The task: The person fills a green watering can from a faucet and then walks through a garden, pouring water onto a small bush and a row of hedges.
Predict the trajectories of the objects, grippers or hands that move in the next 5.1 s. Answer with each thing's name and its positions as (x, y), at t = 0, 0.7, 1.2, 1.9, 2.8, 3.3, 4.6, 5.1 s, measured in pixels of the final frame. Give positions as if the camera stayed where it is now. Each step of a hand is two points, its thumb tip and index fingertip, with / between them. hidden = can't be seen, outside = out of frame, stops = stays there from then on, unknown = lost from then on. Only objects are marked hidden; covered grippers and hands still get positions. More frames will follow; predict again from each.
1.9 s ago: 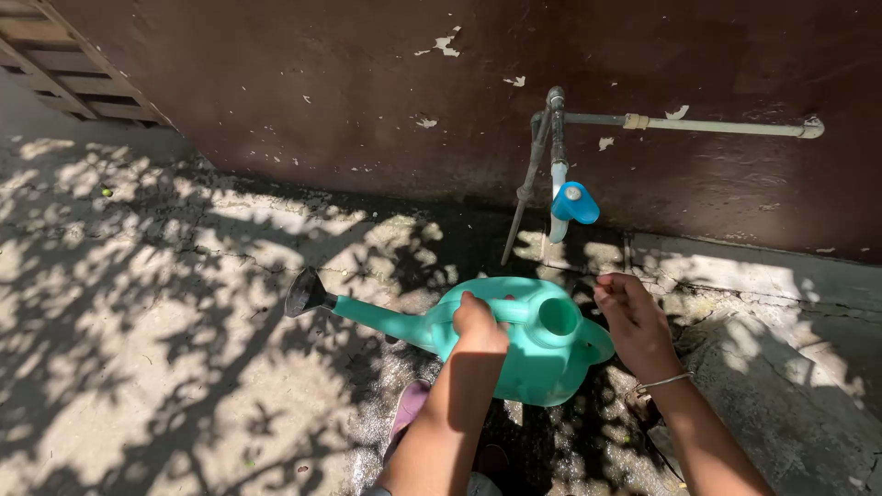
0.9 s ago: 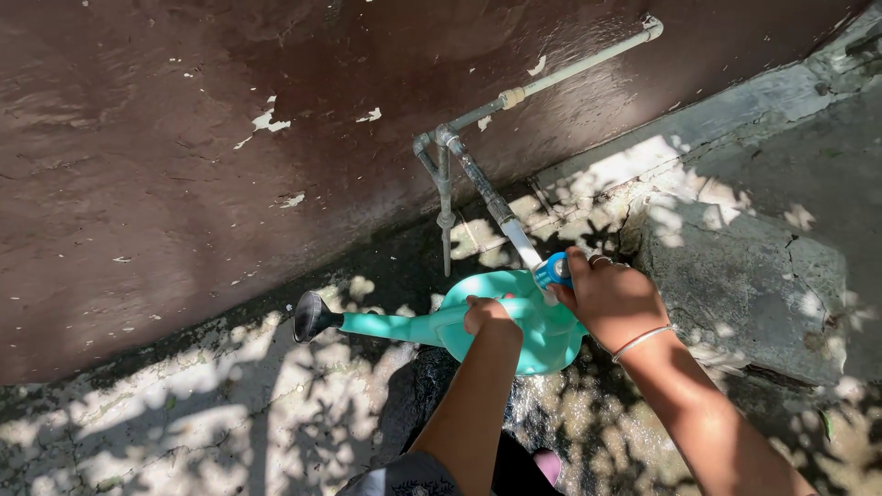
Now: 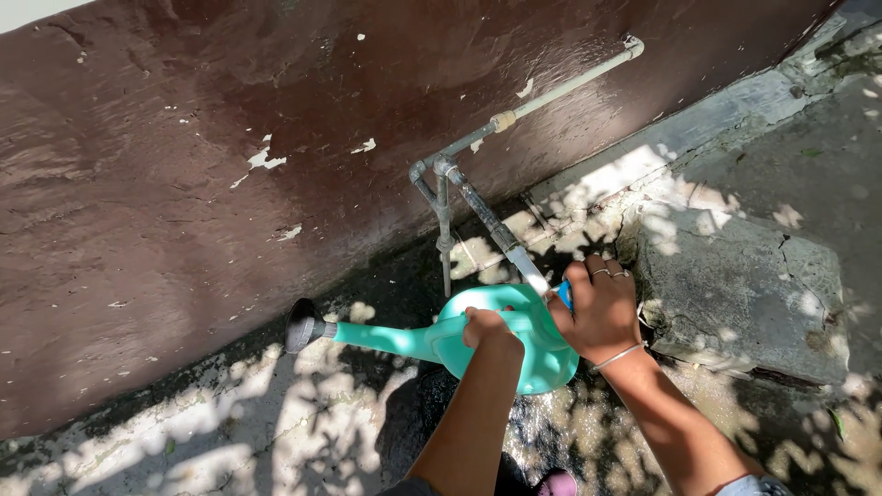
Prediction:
blue faucet handle: (565, 292) (564, 288) (559, 283) (578, 281) stops
left hand: (464, 310)/(484, 313) (468, 297)/(486, 305) (467, 288)/(486, 292) (482, 283)/(502, 286) (483, 287)/(500, 289) (479, 285)/(496, 299) (493, 336)/(483, 323) (496, 327)/(488, 314)
right hand: (551, 296)/(571, 276) (550, 289)/(565, 274) (539, 282)/(557, 267) (558, 281)/(592, 279) (553, 286)/(587, 272) (584, 342)/(594, 314) (569, 348)/(576, 324) (571, 358)/(586, 331)

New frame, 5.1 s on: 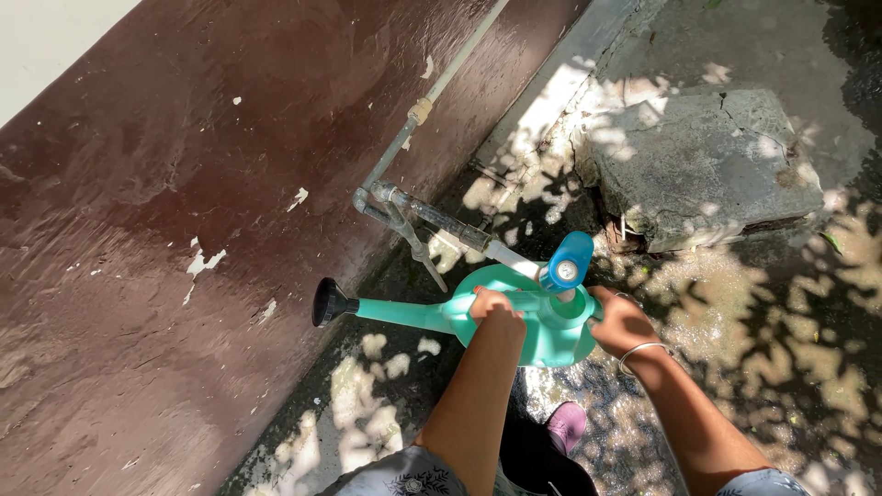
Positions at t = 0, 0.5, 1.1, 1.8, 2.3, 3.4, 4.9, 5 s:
green watering can: (531, 317) (523, 316) (520, 316) (529, 321) (548, 335) (598, 349) (555, 361) (553, 360)
left hand: (505, 310)/(492, 301) (486, 284)/(492, 289) (484, 280)/(489, 276) (500, 276)/(500, 279) (506, 278)/(499, 281) (516, 276)/(521, 277) (596, 270)/(560, 239) (588, 270)/(559, 239)
right hand: (590, 322)/(592, 288) (577, 333)/(581, 309) (575, 332)/(581, 316) (575, 337)/(586, 316) (578, 337)/(590, 327) (601, 342)/(614, 320) (543, 334)/(547, 349) (543, 335)/(548, 354)

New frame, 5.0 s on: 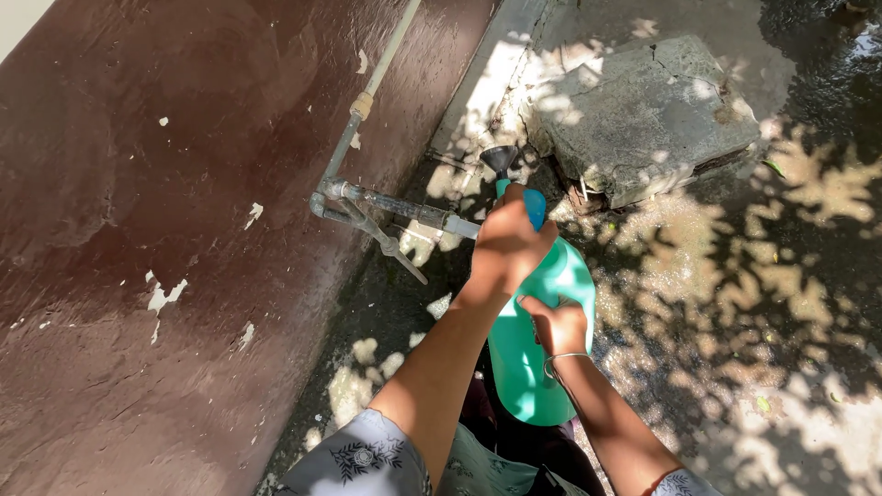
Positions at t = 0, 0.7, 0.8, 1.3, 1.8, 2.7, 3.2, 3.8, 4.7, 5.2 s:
left hand: (551, 223)/(520, 200) (559, 221)/(544, 189) (559, 221)/(543, 190) (552, 225)/(539, 194) (550, 224)/(539, 195) (550, 224)/(542, 194) (552, 222)/(543, 196) (537, 205)/(516, 187) (551, 223)/(526, 198) (550, 223)/(526, 197)
right hand: (523, 298)/(531, 316) (524, 305)/(529, 321) (524, 304)/(530, 320) (522, 306)/(529, 324) (523, 306)/(531, 327) (524, 307)/(531, 327) (526, 310)/(533, 325) (531, 308)/(551, 311) (524, 311)/(531, 323) (526, 309)/(533, 325)

